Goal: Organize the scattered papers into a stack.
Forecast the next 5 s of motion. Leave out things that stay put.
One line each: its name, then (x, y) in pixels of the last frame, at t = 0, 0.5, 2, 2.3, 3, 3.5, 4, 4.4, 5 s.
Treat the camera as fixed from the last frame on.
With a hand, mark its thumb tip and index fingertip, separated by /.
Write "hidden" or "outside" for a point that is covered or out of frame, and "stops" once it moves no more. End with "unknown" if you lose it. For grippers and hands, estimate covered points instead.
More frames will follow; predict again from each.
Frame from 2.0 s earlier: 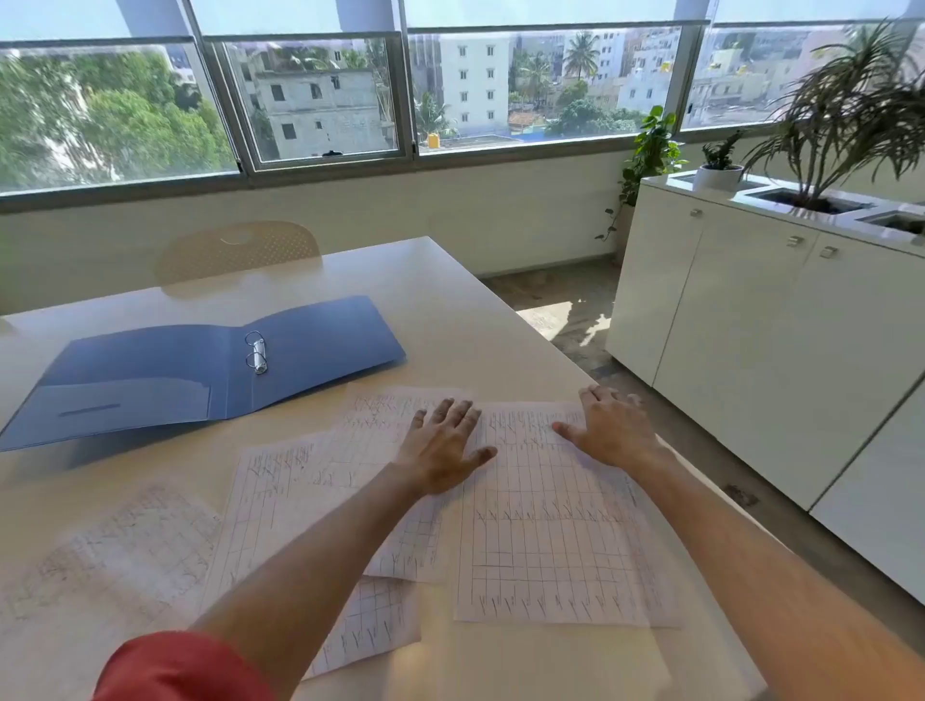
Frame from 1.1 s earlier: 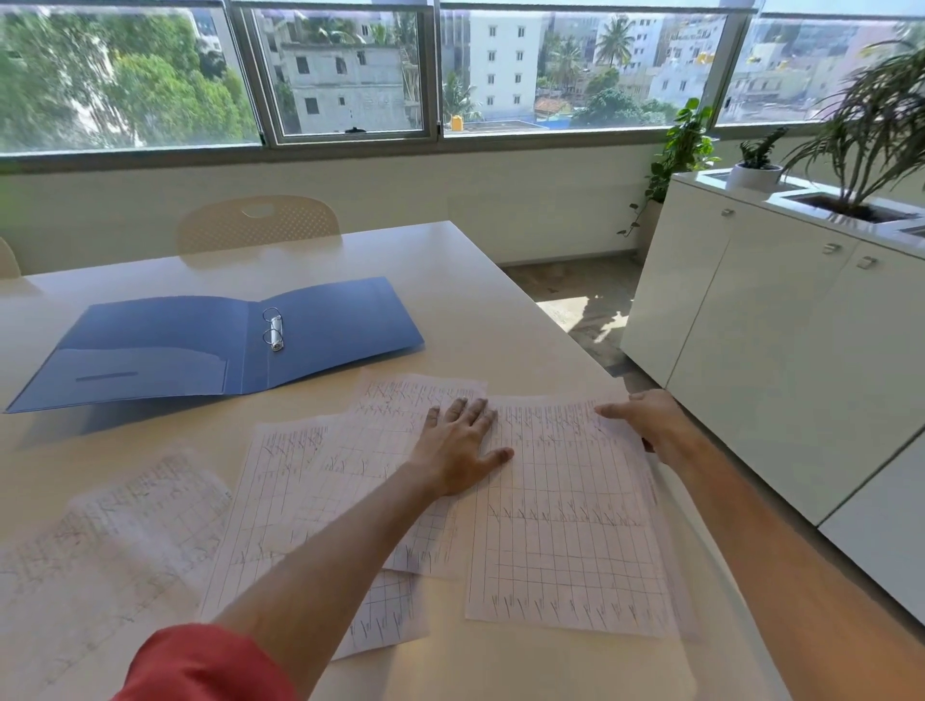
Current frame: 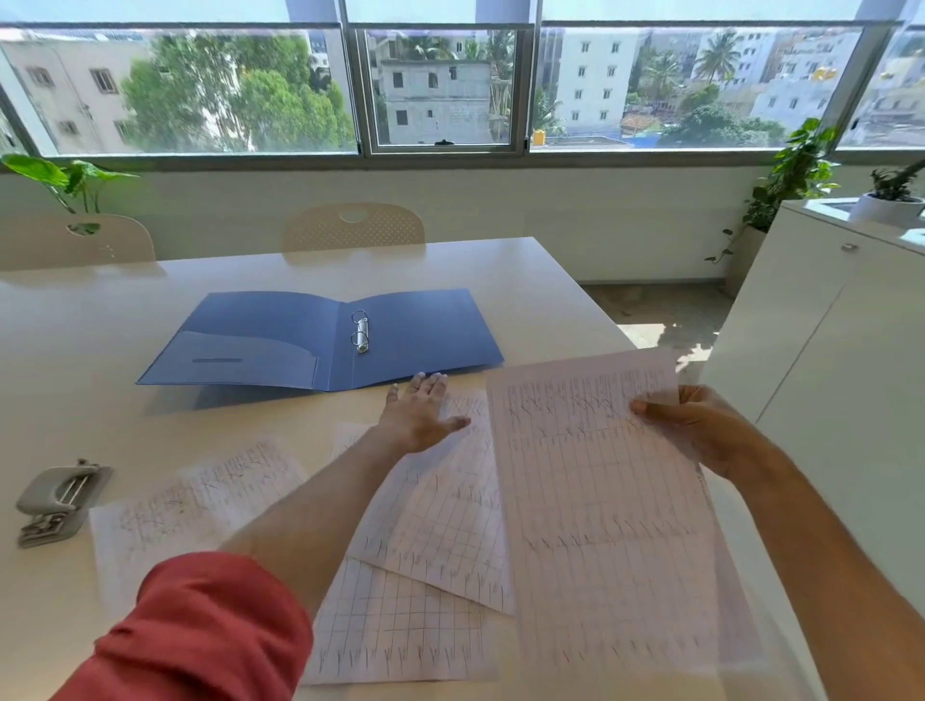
stack of printed paper sheets: (607, 506) (553, 519) (575, 385) (596, 374) (604, 384) (584, 377) (538, 383) (488, 366) (457, 394)
printed paper sheet: (441, 506) (412, 502) hidden hidden hidden hidden hidden hidden hidden
printed paper sheet: (397, 578) (397, 578) (397, 578) (397, 578) (397, 578) (397, 578) (397, 578) (397, 578) (340, 562)
left hand: (467, 414)/(441, 372) (464, 420)/(445, 404) (498, 353)/(501, 348) (515, 343)/(519, 329) (536, 379)/(538, 367) (514, 372)/(520, 366) (389, 375)/(400, 380) (358, 444)/(319, 405) (355, 455)/(320, 403)
right hand: (634, 410)/(623, 411) (578, 422)/(572, 423) (636, 364)/(639, 332) (654, 349)/(672, 322) (643, 390)/(649, 386) (631, 375)/(636, 374) (565, 364)/(570, 360) (522, 349)/(521, 343) (491, 378)/(486, 375)

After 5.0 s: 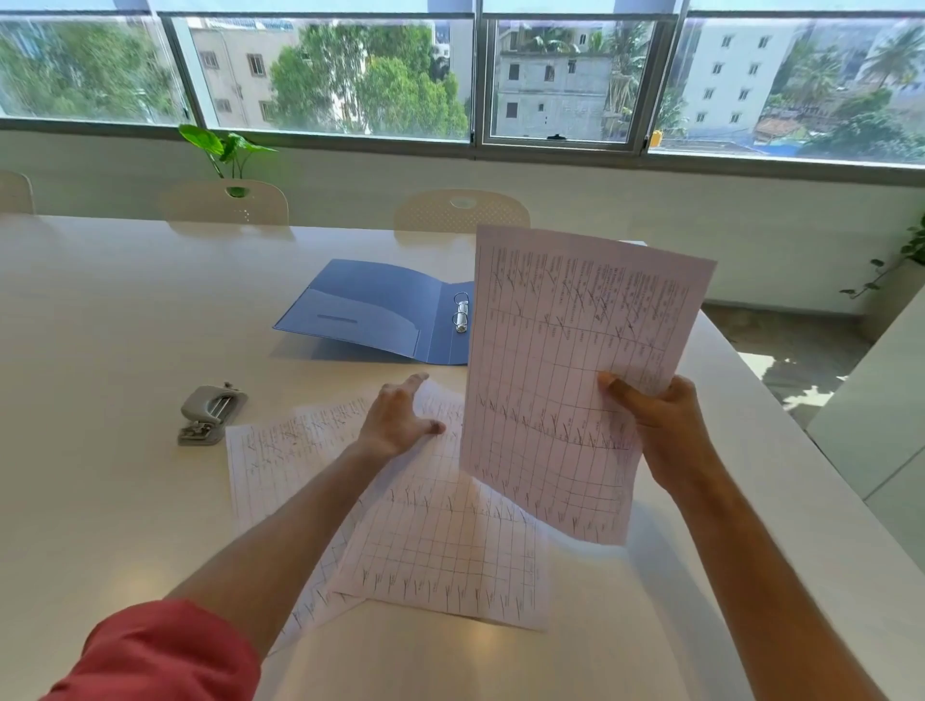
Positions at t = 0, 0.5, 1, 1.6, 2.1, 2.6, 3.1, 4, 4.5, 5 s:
stack of printed paper sheets: (569, 383) (546, 410) (530, 425) (561, 339) (539, 360) (543, 360) (526, 363) (491, 335) (462, 348) (458, 359)
printed paper sheet: (451, 513) (433, 506) hidden hidden hidden hidden hidden hidden hidden hidden
printed paper sheet: (311, 499) (311, 499) (311, 499) (311, 499) (311, 499) (311, 499) (311, 499) (311, 499) (328, 505) (348, 479)
left hand: (448, 426)/(422, 372) (438, 381)/(449, 379) (464, 358)/(468, 336) (486, 349)/(491, 341) (482, 375)/(489, 360) (483, 379)/(488, 369) (423, 380)/(423, 381) (294, 443)/(242, 421) (301, 447)/(263, 422) (318, 409)/(311, 378)
right hand: (606, 374)/(601, 370) (594, 396)/(588, 393) (577, 414)/(582, 397) (610, 356)/(621, 339) (580, 385)/(582, 375) (579, 382)/(578, 381) (569, 370)/(566, 379) (521, 347)/(522, 350) (496, 356)/(494, 360) (501, 377)/(499, 376)

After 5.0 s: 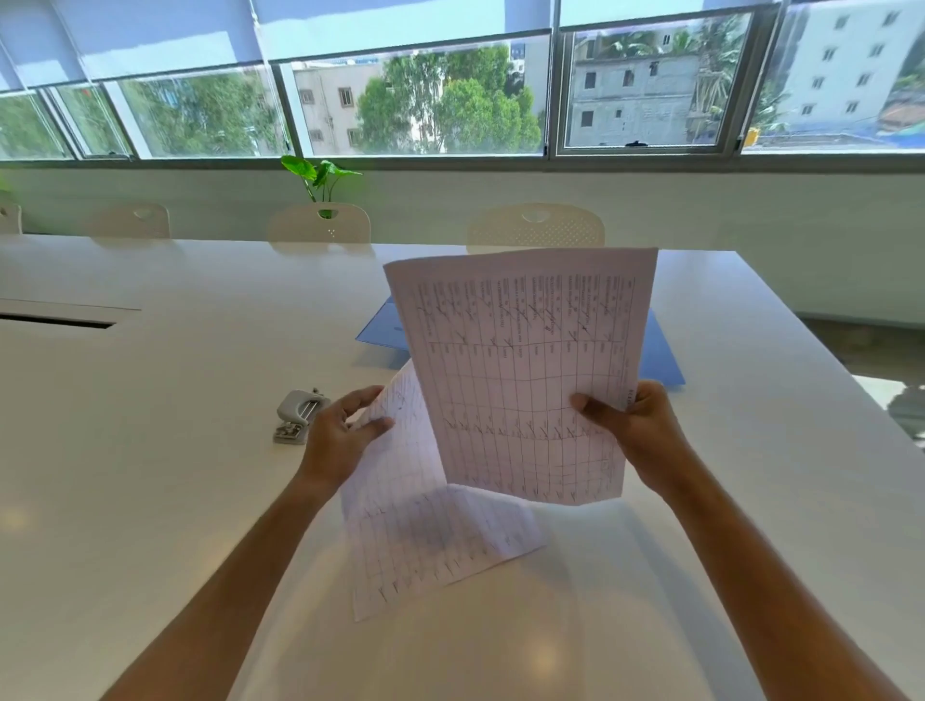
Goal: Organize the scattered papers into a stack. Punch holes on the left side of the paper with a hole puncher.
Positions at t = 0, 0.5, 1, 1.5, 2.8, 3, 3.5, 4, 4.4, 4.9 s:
stack of printed paper sheets: (529, 376) (541, 384) (567, 368) (577, 361) (512, 372) (511, 384) (558, 448) (561, 469) (580, 399) (572, 410)
printed paper sheet: (426, 491) (414, 472) hidden hidden hidden hidden hidden hidden hidden hidden
left hand: (393, 418)/(387, 388) (448, 360)/(450, 321) (498, 387)/(504, 367) (517, 380)/(522, 361) (515, 386)/(513, 375) (525, 394)/(524, 380) (440, 389)/(488, 395) (479, 440)/(483, 434) (481, 388)/(487, 380) (496, 421)/(494, 404)
right hand: (573, 396)/(570, 395) (599, 397)/(588, 389) (625, 382)/(638, 351) (620, 396)/(631, 371) (649, 411)/(654, 398) (620, 414)/(610, 415) (634, 438)/(625, 437) (644, 454)/(641, 442) (665, 409)/(669, 399) (643, 440)/(645, 423)

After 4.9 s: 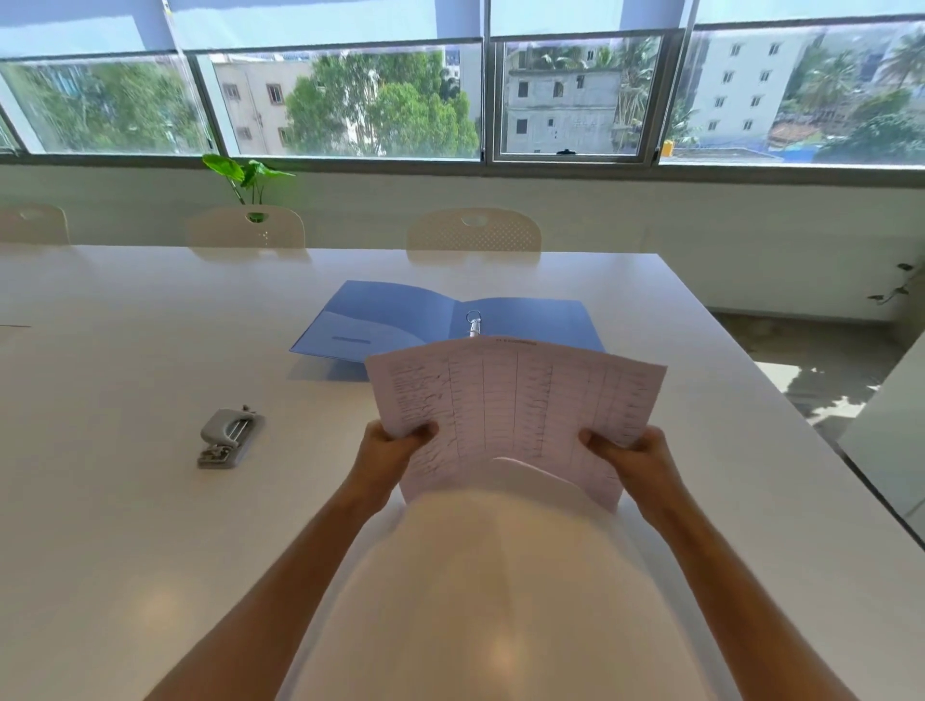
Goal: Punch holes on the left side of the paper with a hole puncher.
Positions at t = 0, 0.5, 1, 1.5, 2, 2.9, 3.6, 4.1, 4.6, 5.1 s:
stack of printed paper sheets: (513, 412) (525, 395) (556, 384) (526, 360) (498, 367) (492, 392) (471, 398) (475, 406) (486, 403) (514, 413)
grey metal hole puncher: (228, 435) (228, 435) (228, 435) (228, 435) (228, 435) (228, 435) (225, 436) (227, 434) (248, 422) (365, 403)
left hand: (440, 428)/(437, 411) (436, 391)/(440, 378) (462, 350)/(470, 338) (420, 345)/(411, 329) (418, 377)/(430, 367) (319, 379)/(328, 382) (227, 415)/(213, 429) (235, 420)/(216, 433) (265, 411)/(250, 415) (363, 404)/(369, 395)
right hand: (581, 437)/(581, 420) (626, 383)/(662, 339) (577, 339)/(565, 323) (585, 318)/(579, 333) (555, 364)/(552, 372) (536, 387)/(530, 398) (515, 389)/(509, 399) (518, 402)/(513, 408) (532, 399)/(524, 401) (560, 407)/(552, 412)

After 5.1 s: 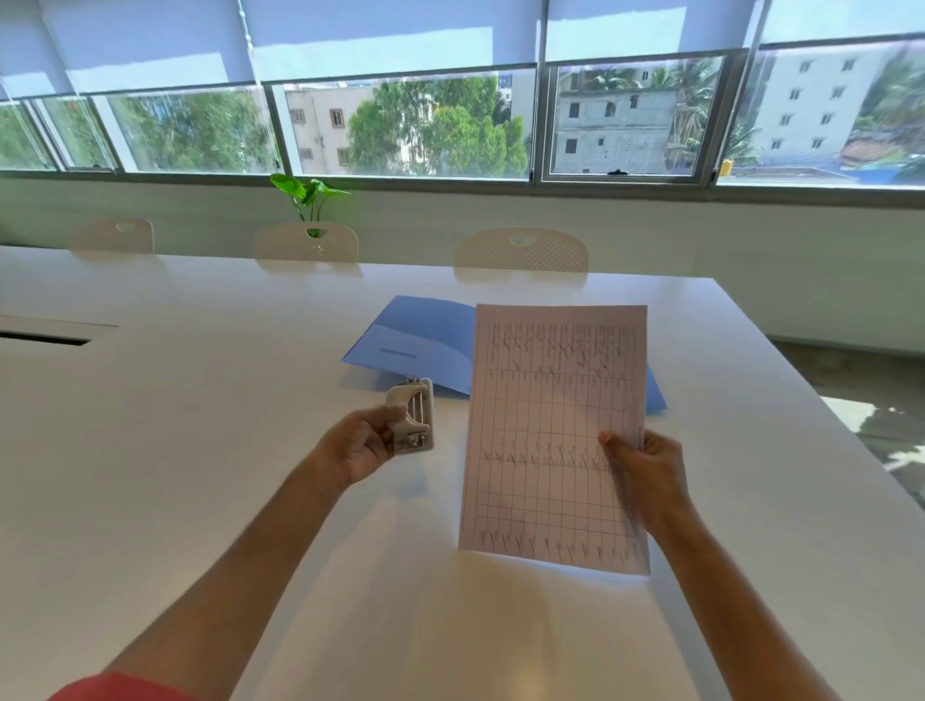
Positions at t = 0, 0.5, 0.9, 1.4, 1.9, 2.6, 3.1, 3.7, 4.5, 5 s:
stack of printed paper sheets: (556, 437) (569, 456) (571, 458) (565, 453) (567, 453) (562, 455) (554, 458) (551, 455) (557, 455) (548, 457)
grey metal hole puncher: (410, 416) (459, 428) (473, 436) (477, 441) (480, 443) (477, 449) (469, 448) (463, 442) (429, 443) (353, 439)
left hand: (408, 417)/(414, 409) (454, 431)/(460, 415) (473, 437)/(474, 422) (478, 442)/(480, 428) (477, 443)/(482, 431) (472, 441)/(474, 435) (461, 443)/(463, 433) (458, 437)/(466, 430) (426, 436)/(428, 427) (359, 429)/(352, 423)
right hand: (605, 434)/(597, 438) (622, 453)/(613, 454) (622, 454)/(613, 458) (618, 452)/(610, 459) (619, 453)/(611, 455) (615, 456)/(606, 459) (606, 460)/(599, 460) (603, 459)/(597, 459) (609, 461)/(603, 461) (596, 460)/(591, 461)

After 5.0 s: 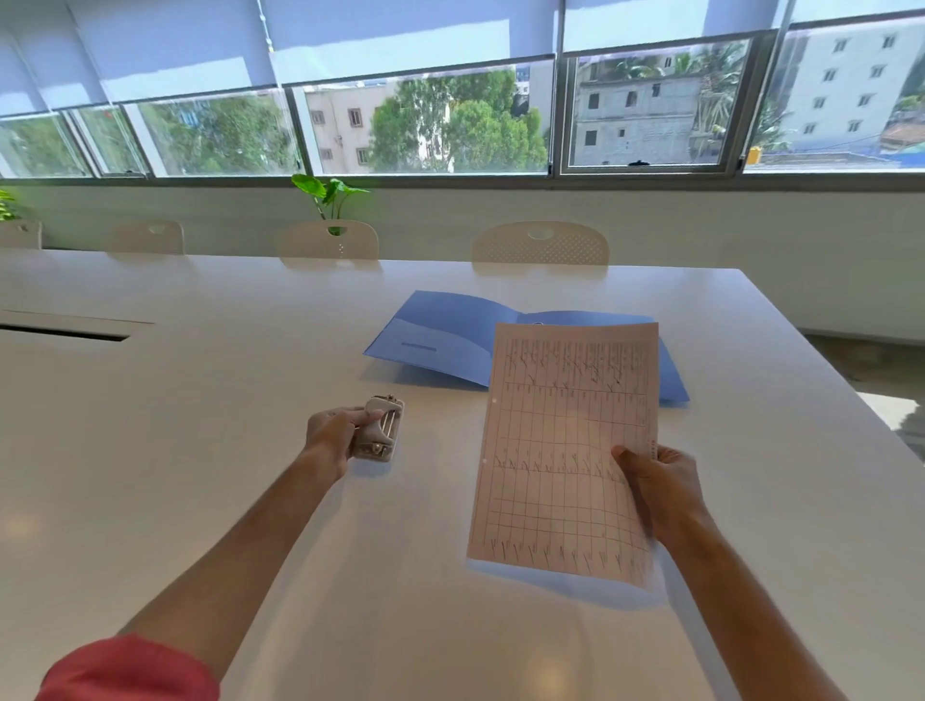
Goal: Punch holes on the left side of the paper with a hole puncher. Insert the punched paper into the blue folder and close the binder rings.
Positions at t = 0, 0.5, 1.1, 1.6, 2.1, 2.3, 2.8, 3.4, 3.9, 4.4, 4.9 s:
stack of printed paper sheets: (568, 448) (575, 450) (584, 452) (583, 450) (592, 457) (609, 463) (682, 493) (791, 568) (795, 577) stops
grey metal hole puncher: (377, 428) (313, 430) (325, 432) stops
blue ring binder folder: (465, 338) (465, 338) (465, 338) (465, 338) (465, 338) (465, 338) (465, 338) (465, 338) (465, 338) (465, 338) (503, 313)
left hand: (382, 419)/(376, 413) (320, 418)/(303, 421) (333, 417)/(314, 425) (333, 408)/(318, 407) (510, 426)/(516, 440) (527, 428)/(533, 441) (595, 448)/(600, 460) (693, 511)/(691, 521) (656, 496)/(652, 507) (470, 353)/(473, 360) (388, 327)/(387, 333)
right hand: (617, 451)/(612, 451) (615, 450)/(611, 452) (622, 454)/(618, 456) (628, 457)/(622, 457) (649, 466)/(645, 465) (669, 471)/(664, 468) (789, 488)/(771, 498) (899, 559)/(906, 557) (881, 535)/(917, 568) (715, 424)/(744, 420) (665, 373)/(691, 391)

